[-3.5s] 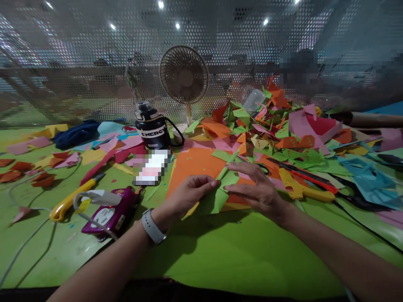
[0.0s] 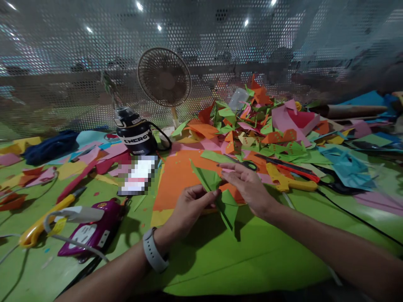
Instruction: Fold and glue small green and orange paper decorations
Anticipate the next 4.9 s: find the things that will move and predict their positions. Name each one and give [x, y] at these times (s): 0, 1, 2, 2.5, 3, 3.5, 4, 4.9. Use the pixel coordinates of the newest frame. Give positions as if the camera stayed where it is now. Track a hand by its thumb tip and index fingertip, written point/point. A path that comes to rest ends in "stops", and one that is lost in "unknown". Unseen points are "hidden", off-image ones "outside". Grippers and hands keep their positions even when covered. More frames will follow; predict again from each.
folded green paper decoration: [218, 193] [216, 208] [217, 203] [216, 194] [212, 190] [209, 187] stops
left hand: [221, 192]/[218, 199] [222, 200]/[222, 198] [213, 199]/[209, 201] [219, 198]/[212, 203] [215, 190]/[212, 196] [212, 186]/[210, 194] stops
right hand: [221, 173]/[219, 167] [211, 191]/[226, 198] [215, 182]/[227, 191] [224, 167]/[228, 187] [214, 188]/[224, 190] [215, 188]/[212, 195] [218, 191]/[208, 188] [219, 189]/[210, 189]

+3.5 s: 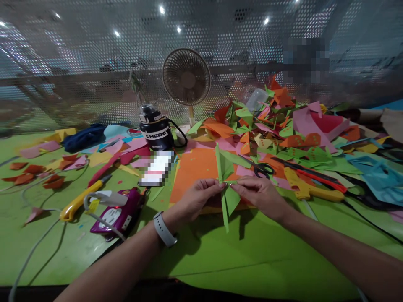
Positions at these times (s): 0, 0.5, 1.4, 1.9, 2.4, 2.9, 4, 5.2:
folded green paper decoration: [226, 186] [225, 187] [224, 185] [224, 186] [224, 185] [224, 186] [226, 185] [228, 194]
right hand: [232, 187]/[228, 194] [235, 191]/[226, 186] [236, 189]/[227, 188] [235, 190]/[226, 188] [236, 186]/[231, 188] [234, 188]/[229, 191] [239, 181]/[237, 190] [228, 194]/[234, 202]

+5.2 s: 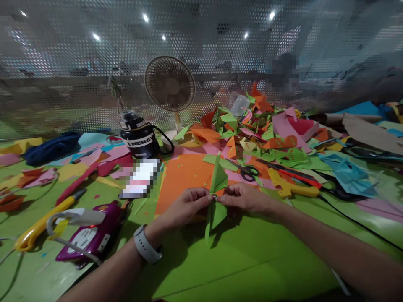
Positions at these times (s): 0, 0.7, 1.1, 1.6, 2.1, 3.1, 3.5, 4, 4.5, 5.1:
left hand: [219, 197]/[214, 205] [220, 200]/[212, 209] [220, 202]/[207, 208] [223, 203]/[211, 212] [223, 203]/[210, 212] [224, 202]/[211, 212] [221, 198]/[212, 207] [221, 196]/[212, 206] [221, 195]/[211, 206] [217, 196]/[210, 199]
right hand: [216, 199]/[222, 206] [219, 212]/[226, 211] [218, 211]/[225, 212] [218, 216]/[224, 215] [218, 215]/[223, 215] [219, 217]/[225, 215] [216, 210]/[220, 210] [216, 208]/[220, 210] [215, 206]/[220, 207] [216, 196]/[224, 204]

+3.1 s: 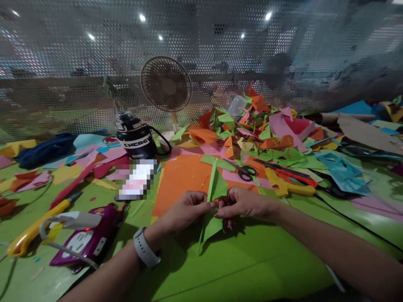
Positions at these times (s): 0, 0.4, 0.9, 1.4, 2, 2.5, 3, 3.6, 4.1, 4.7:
folded green paper decoration: [212, 206] [211, 201] [210, 202] [209, 199] stops
left hand: [221, 202]/[209, 212] [218, 198]/[210, 207] [218, 196]/[210, 206] [218, 195]/[209, 206] [215, 196]/[207, 200] [216, 198]/[211, 203] [216, 199]/[213, 203] [216, 199]/[213, 204] [214, 198]/[211, 204] [216, 197]/[216, 203]
right hand: [216, 217]/[222, 215] [213, 210]/[218, 210] [214, 208]/[218, 210] [212, 206]/[218, 207] [214, 196]/[221, 204] [214, 200]/[221, 207] [216, 202]/[223, 209] [216, 202]/[220, 207] [217, 201]/[222, 208] [214, 193]/[214, 206]

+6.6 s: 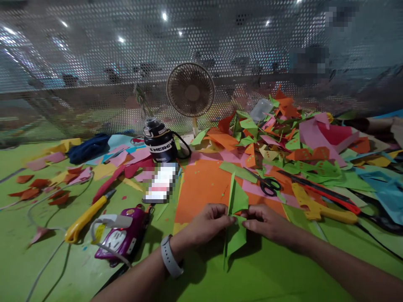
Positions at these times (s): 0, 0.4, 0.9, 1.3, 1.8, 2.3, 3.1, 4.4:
right hand: [240, 225]/[236, 227] [240, 226]/[240, 227] [238, 224]/[237, 226] [240, 224]/[238, 225] [240, 223]/[238, 225] [237, 223]/[239, 225] [239, 219]/[244, 222] [236, 225]/[243, 225]

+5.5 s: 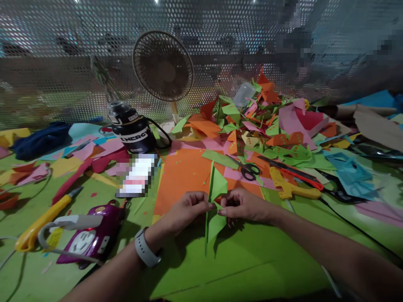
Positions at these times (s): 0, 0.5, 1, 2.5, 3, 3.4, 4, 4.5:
folded green paper decoration: [214, 206] [214, 206] [214, 203] [215, 213] [215, 215] [214, 211] stops
left hand: [218, 205]/[206, 210] [220, 205]/[209, 214] [219, 203]/[214, 212] [222, 213]/[222, 218] [221, 214]/[220, 219] [218, 210]/[219, 213] [219, 209]/[221, 208] [216, 209]/[217, 211]
right hand: [217, 215]/[224, 212] [216, 218]/[224, 212] [216, 210]/[223, 211] [221, 223]/[226, 220] [220, 222]/[225, 220] [220, 215]/[219, 215] stops

